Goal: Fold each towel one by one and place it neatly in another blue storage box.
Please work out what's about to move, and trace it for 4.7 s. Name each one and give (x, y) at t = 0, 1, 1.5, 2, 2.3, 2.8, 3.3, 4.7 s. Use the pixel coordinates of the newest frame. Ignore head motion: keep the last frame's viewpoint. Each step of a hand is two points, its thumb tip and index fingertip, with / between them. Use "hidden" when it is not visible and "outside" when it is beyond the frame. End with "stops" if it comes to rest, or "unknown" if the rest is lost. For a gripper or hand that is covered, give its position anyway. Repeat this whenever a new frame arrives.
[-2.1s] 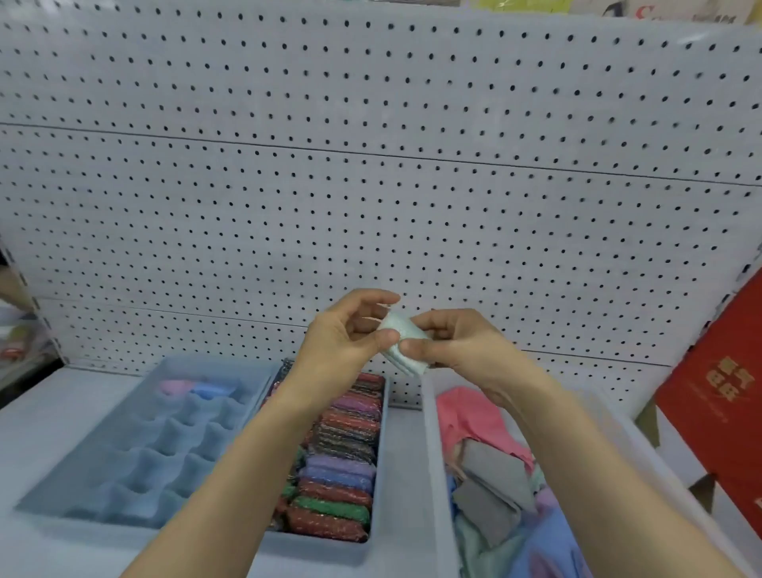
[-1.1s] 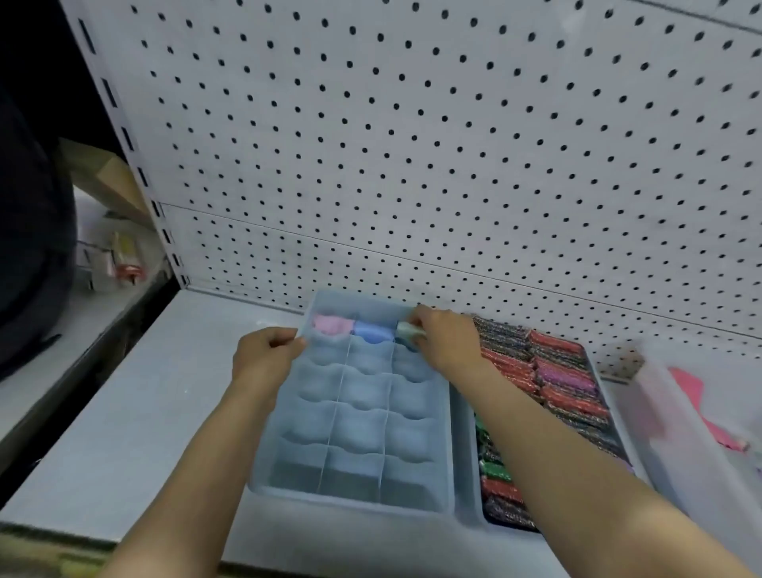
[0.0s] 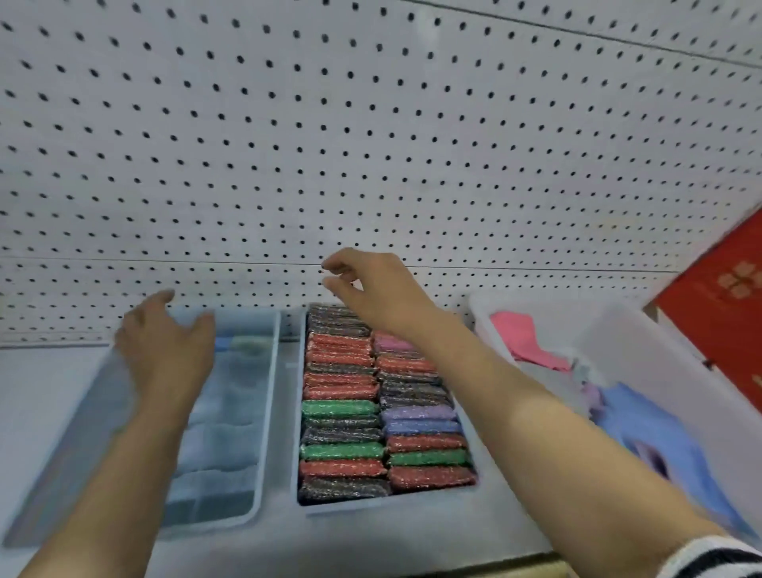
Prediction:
gray towel: (557, 384) (596, 373) (636, 341) (674, 330) outside (735, 315) (651, 296) (641, 322)
left hand: (207, 315)/(170, 299) (593, 347)/(567, 312) (646, 286)/(627, 269) (677, 227)/(659, 224) outside outside/(710, 168) (692, 157)/(695, 156) (584, 170)/(560, 184)
right hand: (327, 278)/(326, 266) (600, 346)/(593, 340) (662, 297)/(657, 280) (710, 260)/(717, 257) outside (753, 214)/(741, 182) (647, 290)/(610, 267) (684, 341)/(657, 331)

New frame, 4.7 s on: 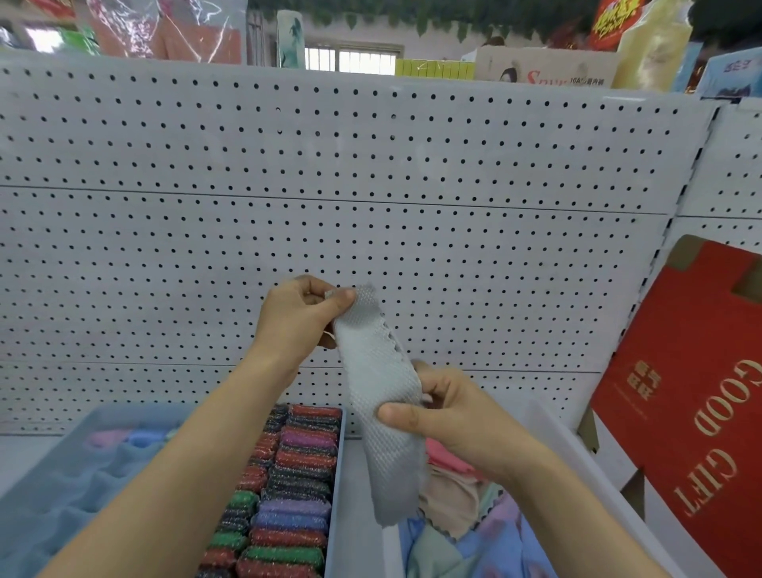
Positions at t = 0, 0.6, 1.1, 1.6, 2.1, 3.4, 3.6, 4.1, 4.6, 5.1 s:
gray towel: (383, 403) (409, 358) (395, 370) (402, 357) (413, 370) (198, 401) (143, 413) (76, 448) (79, 461) (86, 461)
left hand: (352, 290)/(341, 300) (405, 342)/(385, 341) (386, 346)/(362, 333) (395, 370)/(394, 335) (407, 350)/(404, 341) (197, 395)/(191, 385) (88, 415)/(94, 408) (46, 466)/(52, 459) (48, 466)/(57, 456) (125, 413)/(113, 399)
right hand: (378, 414)/(369, 407) (409, 306)/(403, 312) (391, 338)/(403, 338) (401, 371)/(403, 337) (416, 363)/(416, 351) (198, 398)/(205, 394) (147, 419)/(159, 410) (80, 451)/(88, 443) (86, 464)/(91, 451) (163, 383)/(164, 381)

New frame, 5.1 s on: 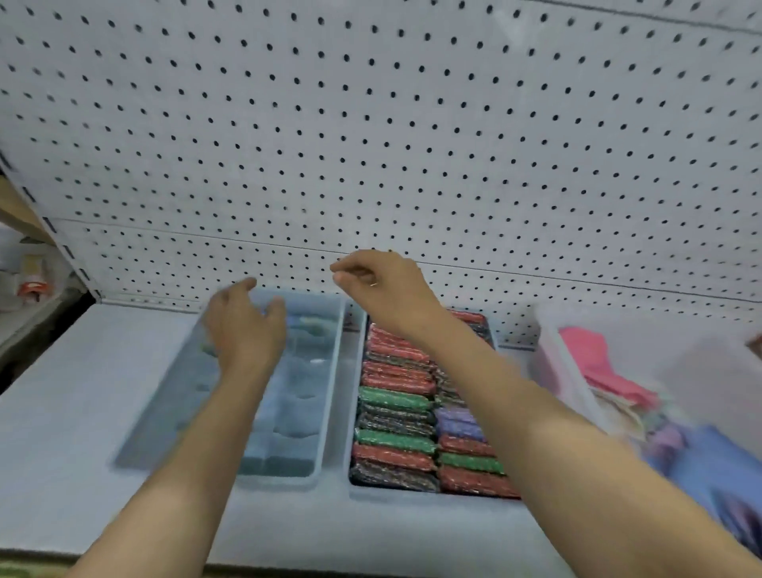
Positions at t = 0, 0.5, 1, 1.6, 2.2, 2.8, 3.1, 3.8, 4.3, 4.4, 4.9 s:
bright pink towel: (599, 364) (592, 360) (636, 347) (685, 349) (693, 312) (684, 293) (687, 296) outside (717, 312) (686, 309) (663, 314)
left hand: (273, 301)/(251, 283) (600, 380)/(586, 361) (679, 354)/(634, 319) (718, 276)/(718, 283) (723, 241)/(732, 232) (708, 208)/(720, 201) (718, 202)/(735, 194) outside outside outside (676, 247)/(659, 243)
right hand: (338, 275)/(332, 271) (637, 378)/(630, 367) (671, 331)/(676, 339) outside outside outside outside outside outside (751, 277)/(696, 259) outside

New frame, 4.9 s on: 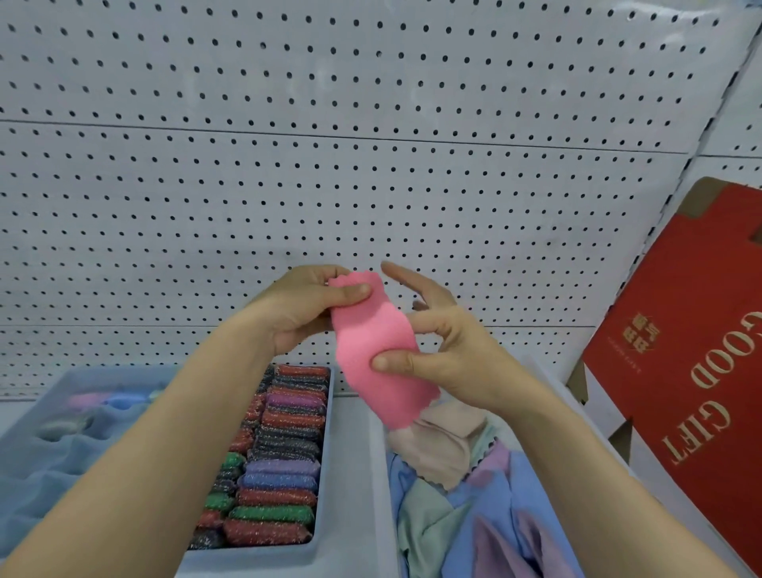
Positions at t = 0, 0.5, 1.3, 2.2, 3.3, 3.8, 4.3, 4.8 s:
bright pink towel: (379, 348) (403, 318) (404, 323) (411, 321) (412, 331) (424, 344) (440, 331) (379, 299)
left hand: (369, 293)/(372, 290) (366, 286)/(371, 299) (392, 325)/(390, 313) (398, 351)/(404, 332) (409, 333)/(395, 313) (418, 332)/(419, 314) (435, 321)/(422, 307) (362, 293)/(370, 280)
right hand: (373, 363)/(367, 340) (393, 282)/(391, 282) (406, 284)/(402, 279) (405, 281)/(404, 280) (417, 336)/(408, 313) (443, 331)/(439, 309) (449, 324)/(446, 311) (393, 302)/(388, 282)

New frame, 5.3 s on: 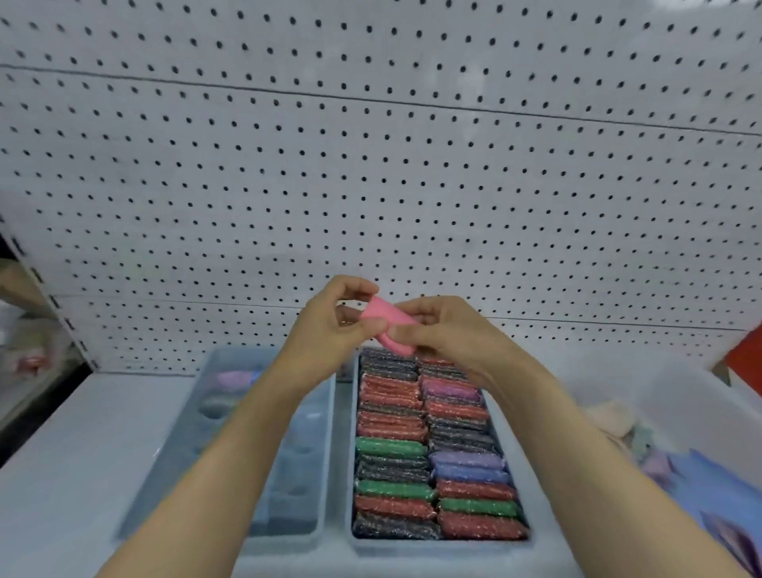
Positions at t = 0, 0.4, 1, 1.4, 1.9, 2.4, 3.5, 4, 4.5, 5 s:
bright pink towel: (389, 324) (260, 384) (264, 402) (258, 404) (281, 406) stops
beige towel: (611, 421) (611, 421) (611, 421) (611, 421) (611, 421) (593, 439) outside outside outside (740, 342)
left hand: (384, 321)/(376, 289) (206, 391)/(192, 388) (192, 406)/(193, 401) (190, 406)/(191, 401) (439, 353)/(422, 336) (568, 410)/(547, 392) outside/(740, 284) (707, 321)/(686, 330) (740, 297)/(721, 318) (607, 299)/(600, 299)
right hand: (387, 337)/(388, 318) (260, 404)/(269, 383) (266, 406)/(268, 398) (256, 400)/(265, 404) (476, 352)/(467, 344) (599, 411)/(629, 416) (734, 294)/(725, 310) outside outside outside

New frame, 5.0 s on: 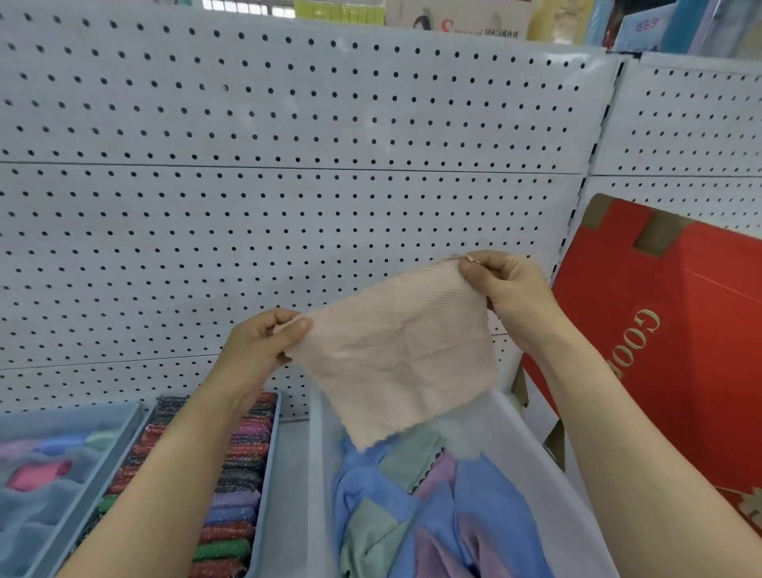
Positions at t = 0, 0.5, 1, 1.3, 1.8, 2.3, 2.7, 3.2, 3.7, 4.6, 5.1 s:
beige towel: (399, 349) (361, 271) (331, 321) (367, 284) (332, 326) (333, 285) (295, 338) (314, 310) (300, 287) (274, 330) (294, 342)
left hand: (309, 323)/(311, 323) (282, 205)/(285, 205) (323, 218)/(347, 220) (323, 260)/(317, 252) (291, 238)/(296, 231) (270, 219)/(277, 221) (316, 223)/(327, 230) (318, 241)/(311, 238) (296, 204)/(290, 201) (290, 243)/(286, 244) (285, 308)/(293, 308)
right hand: (461, 263)/(449, 263) (491, 205)/(481, 201) (351, 232)/(354, 232) (380, 214)/(390, 209) (388, 257)/(392, 241) (389, 244)/(401, 237) (317, 263)/(320, 262) (327, 283)/(336, 248) (315, 368)/(322, 346) (287, 367)/(283, 354) (288, 323)/(283, 306)

